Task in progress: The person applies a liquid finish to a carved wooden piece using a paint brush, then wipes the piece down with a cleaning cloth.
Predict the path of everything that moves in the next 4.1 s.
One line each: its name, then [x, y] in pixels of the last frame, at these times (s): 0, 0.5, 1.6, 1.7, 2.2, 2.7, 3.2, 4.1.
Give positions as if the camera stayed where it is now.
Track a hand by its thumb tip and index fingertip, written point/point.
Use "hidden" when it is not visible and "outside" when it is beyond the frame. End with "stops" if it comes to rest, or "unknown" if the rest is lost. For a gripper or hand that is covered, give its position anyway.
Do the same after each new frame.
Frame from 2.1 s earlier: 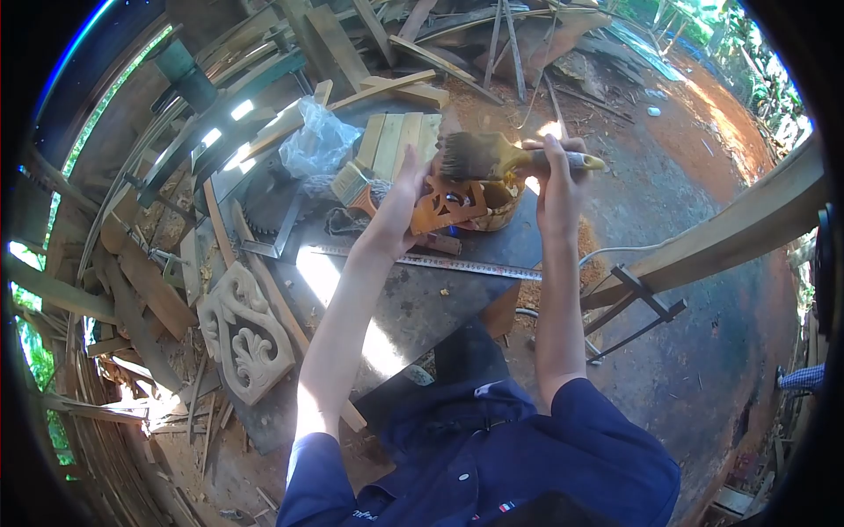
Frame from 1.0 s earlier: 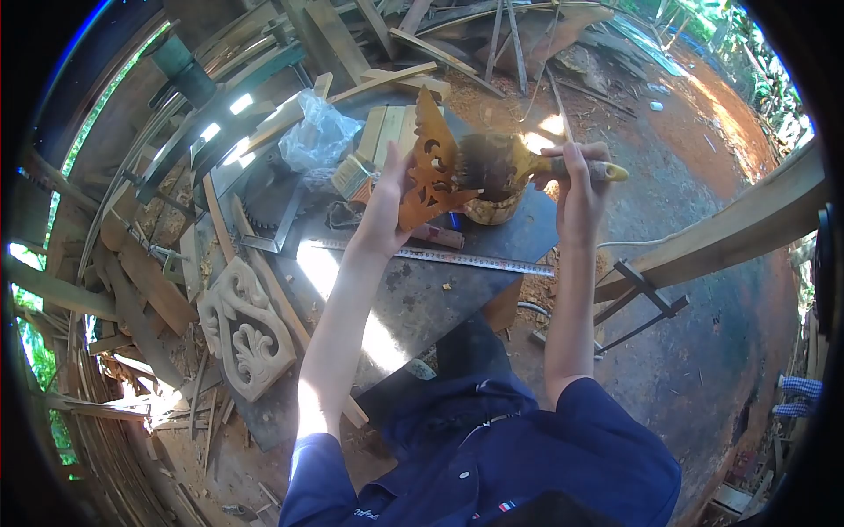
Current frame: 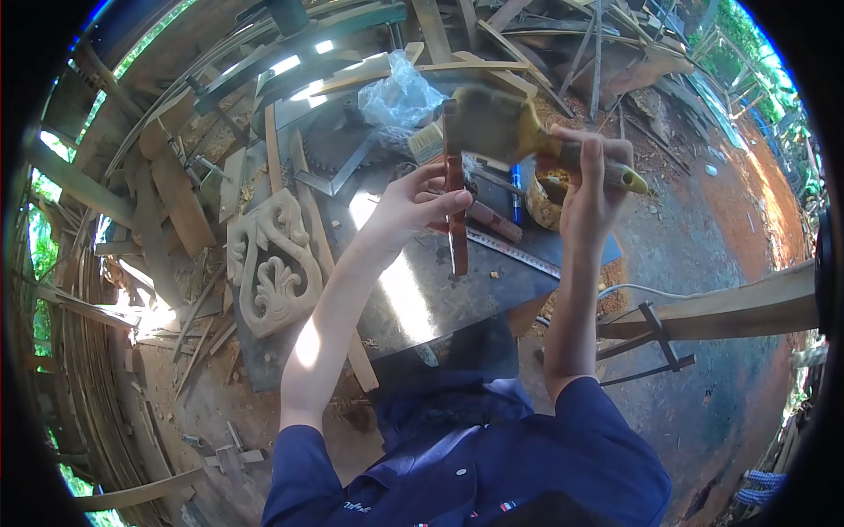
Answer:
small varnished carved wooden bracket: [456, 198] [458, 225] [512, 198] [545, 217] [541, 254] [491, 214] [466, 191] [427, 171]
yellow-handled stained paint brush: [527, 136] [580, 163] [608, 188] [603, 185] [601, 198] [608, 245] [594, 221] [598, 192]
left hand: [468, 195]/[461, 171] [480, 228]/[473, 217] [481, 185]/[487, 179] [514, 197]/[518, 188] [515, 233]/[522, 216] [458, 199]/[471, 182] [437, 182]/[452, 171] [404, 168]/[422, 158]
right hand: [592, 140]/[587, 142] [628, 160]/[619, 163] [661, 197]/[646, 193] [659, 194]/[642, 189] [662, 209]/[644, 206] [666, 237]/[653, 238] [646, 219]/[632, 219] [644, 193]/[637, 198]

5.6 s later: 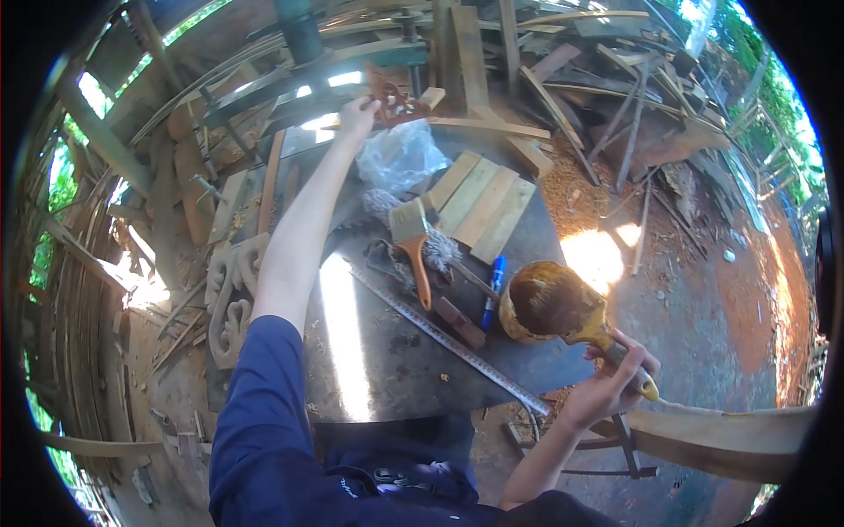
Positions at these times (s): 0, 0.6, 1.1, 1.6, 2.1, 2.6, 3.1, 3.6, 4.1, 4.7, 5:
small varnished carved wooden bracket: [392, 100] [335, 131] stops
yellow-handled stained paint brush: [591, 327] [573, 331] [587, 338] [554, 328] [548, 335] [530, 346] stops
dark cleaning cloth: [393, 258] [393, 258] [393, 258] [393, 258] [393, 258] [393, 258] [393, 258] [393, 258] [369, 244] [294, 228] [179, 331]
left hand: [376, 101]/[376, 98] [322, 132]/[320, 130] [322, 133]/[320, 135] [210, 206]/[210, 201] [190, 333]/[195, 336] [181, 358]/[188, 350] [206, 369]/[199, 357] [206, 349]/[216, 344] [188, 354]/[201, 332] [197, 352]/[176, 339] [208, 349]/[172, 326]
right hand: [644, 349]/[629, 343] [630, 358]/[615, 355] [634, 373]/[621, 364] [586, 332]/[579, 325] [550, 324]/[566, 322] [535, 349]/[572, 337] [526, 364]/[587, 358] [382, 291]/[405, 276] [365, 236]/[378, 226] [278, 233]/[302, 222] [189, 338]/[193, 335]

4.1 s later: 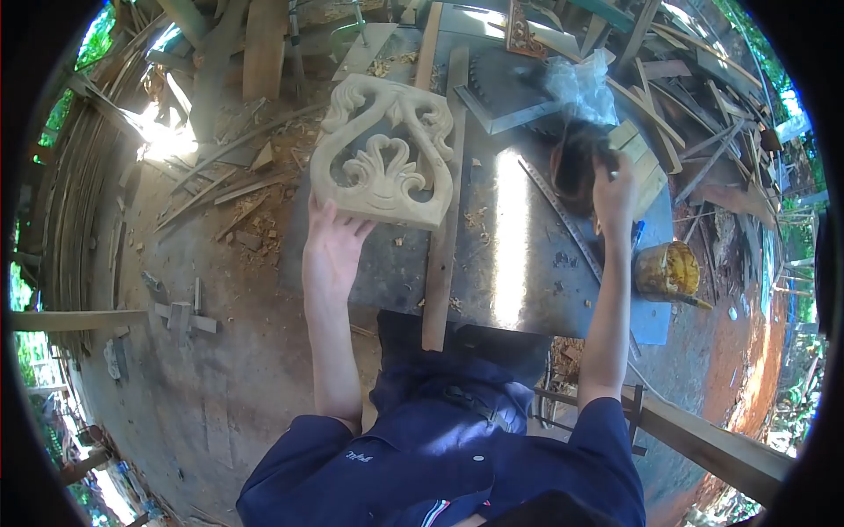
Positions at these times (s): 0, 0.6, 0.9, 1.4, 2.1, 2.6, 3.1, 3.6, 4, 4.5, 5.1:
large pale carved wooden panel: [386, 149] [386, 162] [386, 162] [392, 154] [275, 99] [283, 118] [299, 127] [294, 124] [292, 124] [303, 115] [296, 116]
dark cleaning cloth: [580, 161] [587, 119] [340, 162] [246, 257] [172, 225] [131, 192] [226, 79] [225, 152] [177, 130] [227, 100] [173, 108]
left hand: [322, 200]/[337, 176] [313, 202]/[272, 179] [389, 200]/[338, 151] [220, 248]/[227, 244] [130, 251]/[149, 227] [132, 205]/[133, 188] [232, 85]/[218, 85] [228, 162]/[230, 162] [168, 119]/[165, 114] [235, 154]/[232, 113] [175, 132]/[186, 120]
right hand: [599, 156]/[605, 152] [609, 122]/[613, 124] [391, 176]/[385, 173] [398, 86]/[413, 92] [263, 70]/[267, 42] [262, 81]/[272, 57] [257, 83]/[269, 55] [257, 80]/[267, 50] [257, 78]/[271, 49] [262, 66]/[281, 37] [263, 65]/[279, 39]

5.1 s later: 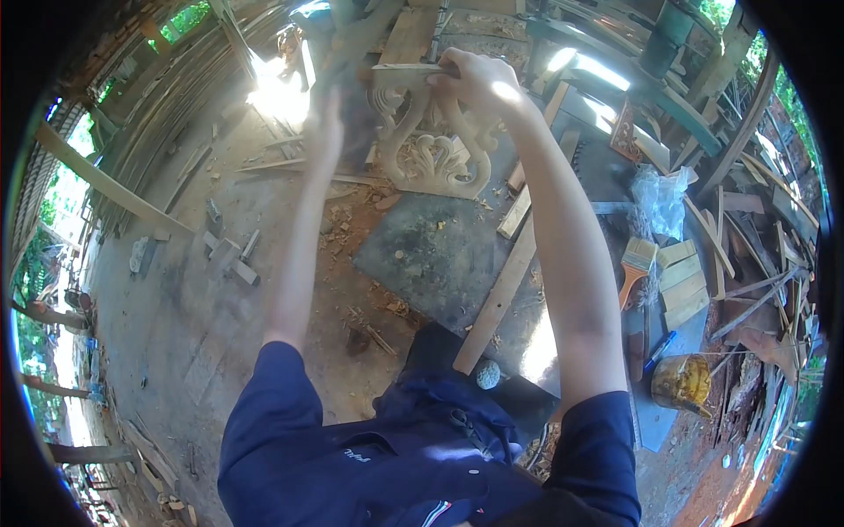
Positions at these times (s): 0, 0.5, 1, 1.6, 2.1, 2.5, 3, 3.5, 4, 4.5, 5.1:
large pale carved wooden panel: [433, 132] [442, 127] [424, 142] [424, 147] [425, 152] [432, 162] [428, 137] [442, 151] [415, 165] [441, 136] [427, 152]
dark cleaning cloth: [338, 72] [384, 167] [318, 73] [375, 85] [357, 48] [376, 90] [514, 52] [453, 59] [406, 120] [566, 78] [467, 157]
left hand: [333, 92]/[343, 88] [361, 189]/[381, 177] [302, 66]/[311, 62] [367, 115]/[333, 86] [387, 131]/[387, 122] [385, 139]/[379, 128] [392, 138]/[389, 133] [425, 144]/[409, 137] [430, 159]/[412, 144] [423, 149]/[410, 148] [407, 165]/[382, 143]
right hand: [430, 80]/[446, 65] [453, 72]/[469, 66] [423, 79]/[435, 76] [377, 88]/[395, 64] [361, 66]/[372, 55] [400, 96]/[401, 78] [500, 57]/[503, 37] [459, 66]/[448, 61] [423, 148]/[399, 118] [560, 83]/[561, 63] [488, 168]/[473, 149]

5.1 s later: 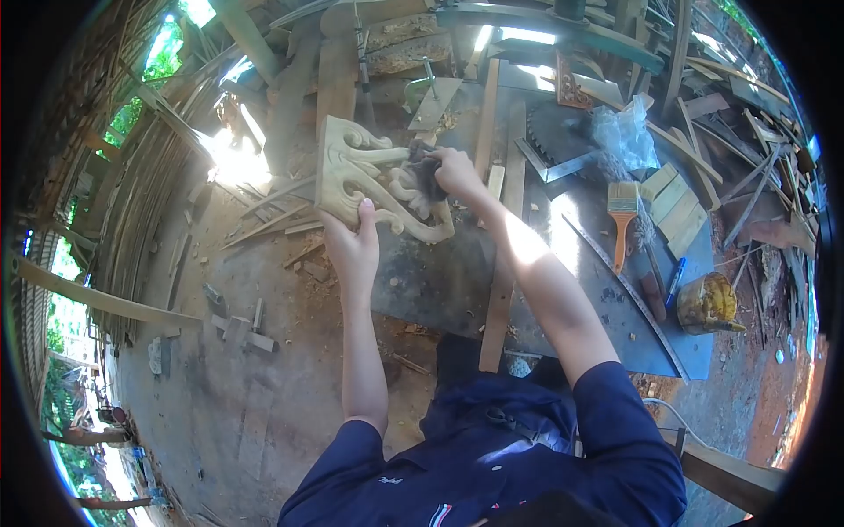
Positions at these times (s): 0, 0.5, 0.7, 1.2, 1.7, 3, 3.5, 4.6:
large pale carved wooden panel: [380, 180] [378, 188] [371, 190] [377, 189] [366, 204] [355, 228] [341, 238] [311, 169]
dark cleaning cloth: [423, 167] [392, 140] [363, 148] [437, 170] [395, 141] [445, 86] [343, 144] [344, 175]
left hand: [365, 199]/[336, 187] [376, 219]/[338, 201] [378, 217]/[341, 201] [369, 227]/[335, 209] [378, 247]/[338, 232] [311, 248]/[291, 234] [302, 222]/[291, 209] [269, 206]/[258, 206]
right hand: [447, 171]/[427, 157] [408, 152]/[388, 127] [384, 152]/[358, 128] [441, 162]/[431, 147] [400, 155]/[392, 136] [423, 79]/[440, 82] [348, 140]/[346, 110] [339, 198]/[317, 164]

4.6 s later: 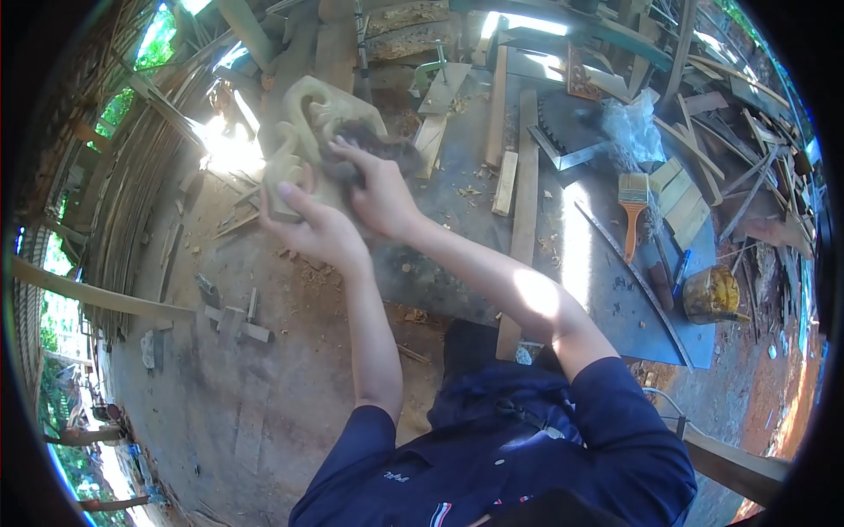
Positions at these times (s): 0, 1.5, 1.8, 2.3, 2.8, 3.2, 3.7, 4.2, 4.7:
large pale carved wooden panel: [323, 148] [587, 225] [591, 208] [586, 211] [584, 209] [571, 212] [571, 254] [583, 245] [584, 246]
dark cleaning cloth: [369, 152] [483, 146] stops
orange-handled paint brush: [633, 206] [633, 206] [633, 206] [633, 206] [636, 198] [689, 211] [663, 206] [690, 294] [686, 310]
long metal ruler: [641, 281] [641, 281] [641, 281] [641, 281] [641, 281] [641, 281] [641, 281] [641, 281] [664, 323]
left hand: [284, 183]/[268, 185] [498, 251]/[487, 229] [523, 292]/[525, 246] [510, 270]/[506, 234] [579, 260]/[579, 228] [551, 175]/[533, 159] [553, 217]/[530, 190] [569, 329]/[584, 287] [567, 324]/[596, 275]
right hand: [356, 178]/[334, 140] [640, 186]/[629, 195] [634, 161]/[626, 170] [646, 179]/[642, 175] [640, 232]/[648, 221] [695, 244]/[696, 233] [691, 222]/[680, 214] [666, 245]/[670, 243] [633, 273]/[639, 266]

